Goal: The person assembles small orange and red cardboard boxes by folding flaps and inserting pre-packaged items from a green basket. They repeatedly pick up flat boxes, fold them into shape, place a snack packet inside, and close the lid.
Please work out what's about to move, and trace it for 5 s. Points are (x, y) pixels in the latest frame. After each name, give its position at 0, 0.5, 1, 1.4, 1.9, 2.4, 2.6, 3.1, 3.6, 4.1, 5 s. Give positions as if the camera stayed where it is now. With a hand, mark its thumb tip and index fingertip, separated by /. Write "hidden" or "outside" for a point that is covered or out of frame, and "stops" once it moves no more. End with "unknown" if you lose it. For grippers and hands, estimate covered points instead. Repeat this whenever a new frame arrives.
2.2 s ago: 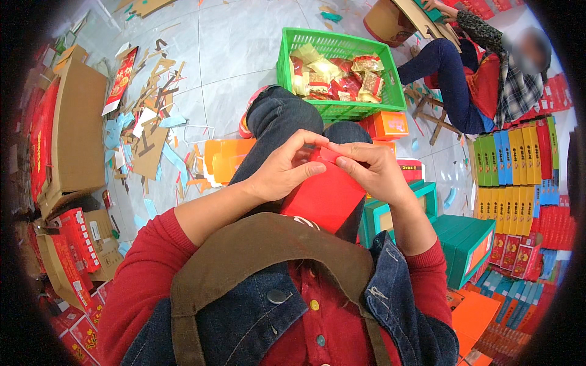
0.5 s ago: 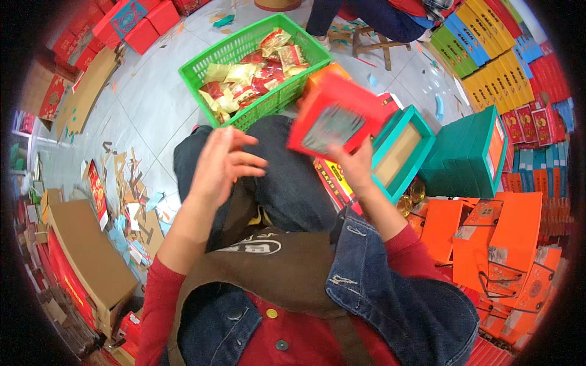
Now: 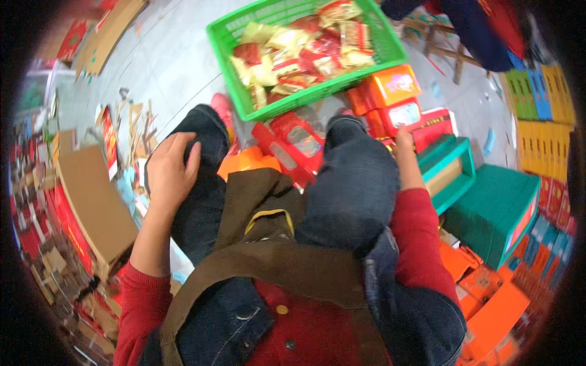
flat red windowed box: (302, 137) (302, 137) (300, 144) (286, 178) (294, 141) (294, 141) (294, 141) (294, 141) (294, 141) hidden hidden
orange cardboard box: (249, 162) (249, 162) (249, 162) (249, 162) (249, 162) (263, 179) (269, 177) (278, 159) (308, 139) (286, 104) (302, 134)
left hand: (195, 145)/(192, 138) (168, 154)/(166, 146) (153, 166)/(151, 161) (176, 149)/(173, 142) (168, 162)/(166, 155) (144, 184)/(146, 180) (145, 186)/(146, 182) (150, 181)/(149, 179) (243, 210)/(247, 176) (254, 192)/(253, 171) (240, 194)/(243, 179)
right hand: (402, 122)/(397, 128) (323, 122)/(329, 120) (309, 148)/(317, 145) (325, 129)/(325, 120) (309, 185)/(309, 157) (258, 165)/(254, 158) (264, 162)/(261, 151) (258, 171)/(259, 164) (277, 175)/(278, 171) (303, 183)/(323, 150) (321, 150)/(319, 133)

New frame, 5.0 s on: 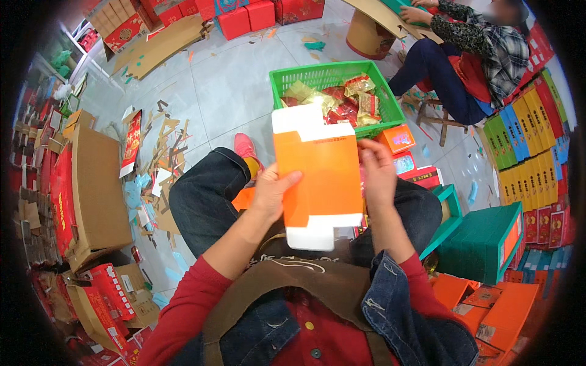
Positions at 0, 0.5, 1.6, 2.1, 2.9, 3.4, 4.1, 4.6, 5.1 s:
orange cardboard box: (319, 178) (300, 164) (313, 203) (307, 211) (303, 231) (302, 230) (305, 233) (303, 238) (298, 240)
left hand: (301, 174)/(304, 165) (296, 169)/(282, 147) (302, 188)/(301, 151) (297, 169)/(304, 156) (310, 191)/(306, 158) (312, 199)/(309, 162) (298, 198)/(298, 179) (297, 205)/(296, 187) (296, 206)/(294, 194)
right hand: (361, 152)/(360, 142) (324, 161)/(320, 148) (342, 170)/(337, 144) (345, 147)/(338, 138) (324, 188)/(310, 170) (324, 181)/(315, 167) (351, 186)/(348, 180) (339, 193)/(345, 196) (332, 207)/(332, 196)

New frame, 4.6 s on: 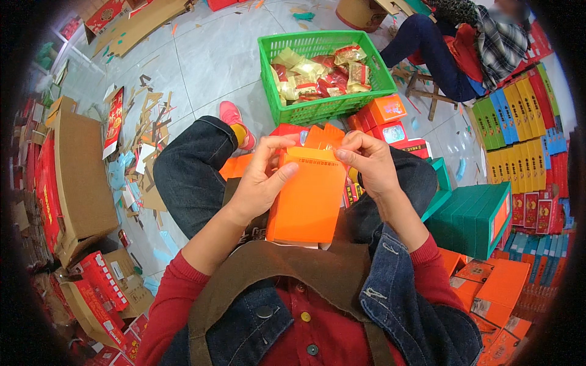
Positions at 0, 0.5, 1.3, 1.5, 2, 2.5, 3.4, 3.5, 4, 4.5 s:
orange cardboard box: (306, 198) (305, 200) (305, 200) (307, 201) (309, 202) (300, 191) (239, 44) (245, 44) (294, 50) (302, 80)
gold snack packet: hidden hidden hidden hidden hidden hidden (305, 89) (313, 82) (337, 55) (357, 89)
left hand: (293, 166)/(293, 147) (293, 167)/(290, 154) (297, 172)/(295, 142) (299, 177)/(295, 137) (301, 177)/(297, 152) (290, 154)/(292, 151) (201, 34)/(207, 31) (208, 34)/(213, 33) (255, 39)/(263, 39) (262, 85)/(272, 70)
right hand: (338, 154)/(344, 156) (331, 168)/(331, 157) (327, 159)/(324, 153) (329, 161)/(323, 155) (320, 165)/(318, 162) (328, 158)/(324, 153) (298, 96)/(308, 97) (307, 86)/(314, 87) (353, 66)/(344, 45) (346, 121)/(395, 87)

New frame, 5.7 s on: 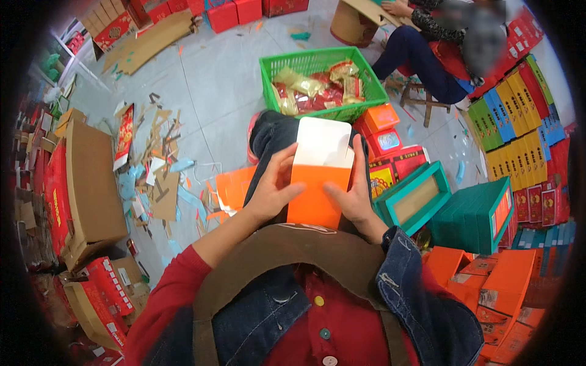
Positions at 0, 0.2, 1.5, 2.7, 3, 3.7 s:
orange cardboard box: (318, 192) (315, 195) (314, 191) (326, 175) (406, 144) (392, 138)
left hand: (305, 187)/(297, 145) (301, 186)/(297, 150) (311, 177)/(301, 151) (309, 123)/(317, 133) (287, 118)/(290, 117) (230, 134)/(227, 134)
right hand: (325, 184)/(353, 139) (328, 185)/(343, 146) (321, 167)/(311, 155) (347, 175)/(346, 143) (406, 152)/(404, 151) (383, 104)/(378, 107)

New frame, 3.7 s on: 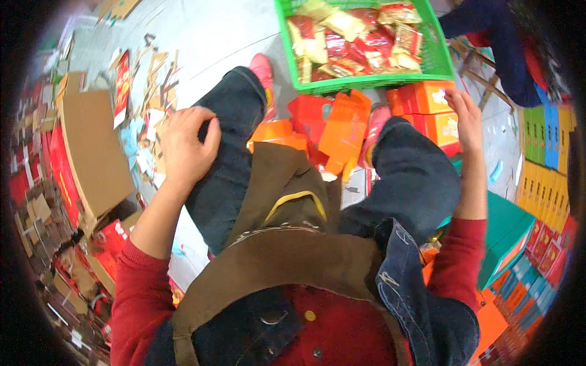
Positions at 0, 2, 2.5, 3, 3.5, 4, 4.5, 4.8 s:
orange cardboard box: (345, 131) (351, 121) (359, 117) (362, 164) (347, 191) (352, 221) (322, 257) (319, 238)
left hand: (213, 120)/(209, 119) (208, 118)/(207, 116) (218, 114)/(216, 116) (319, 150)/(308, 111) (327, 174)/(330, 153) (352, 180)/(286, 92) (339, 174)/(283, 100) (331, 175)/(278, 117)
right hand: (454, 93)/(446, 92) (327, 135)/(359, 128) (353, 133)/(356, 138) (413, 167)/(411, 166) (420, 145)/(432, 134) (416, 136)/(428, 142) (380, 189)/(407, 182) (365, 159)/(373, 135)

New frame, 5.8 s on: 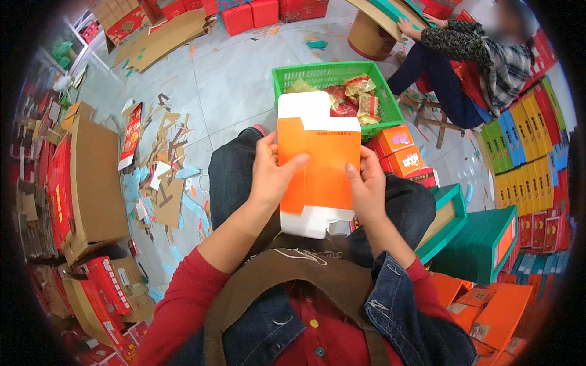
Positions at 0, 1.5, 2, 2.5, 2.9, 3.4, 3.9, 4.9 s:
orange cardboard box: (319, 169) (320, 189) (320, 200) (312, 223) (301, 209) (295, 196) (279, 215) (273, 223)
left hand: (304, 158)/(287, 138) (317, 180)/(305, 134) (301, 152)/(311, 152) (291, 237)/(277, 182) (307, 220)/(271, 168) (308, 211)/(269, 158) (282, 208)/(281, 171) (275, 212)/(277, 181)
right hand: (345, 168)/(350, 147) (338, 170)/(342, 130) (348, 151)/(340, 151) (345, 241)/(346, 179) (320, 181)/(322, 158) (283, 200)/(285, 159) (281, 199)/(282, 157) (288, 191)/(288, 168)

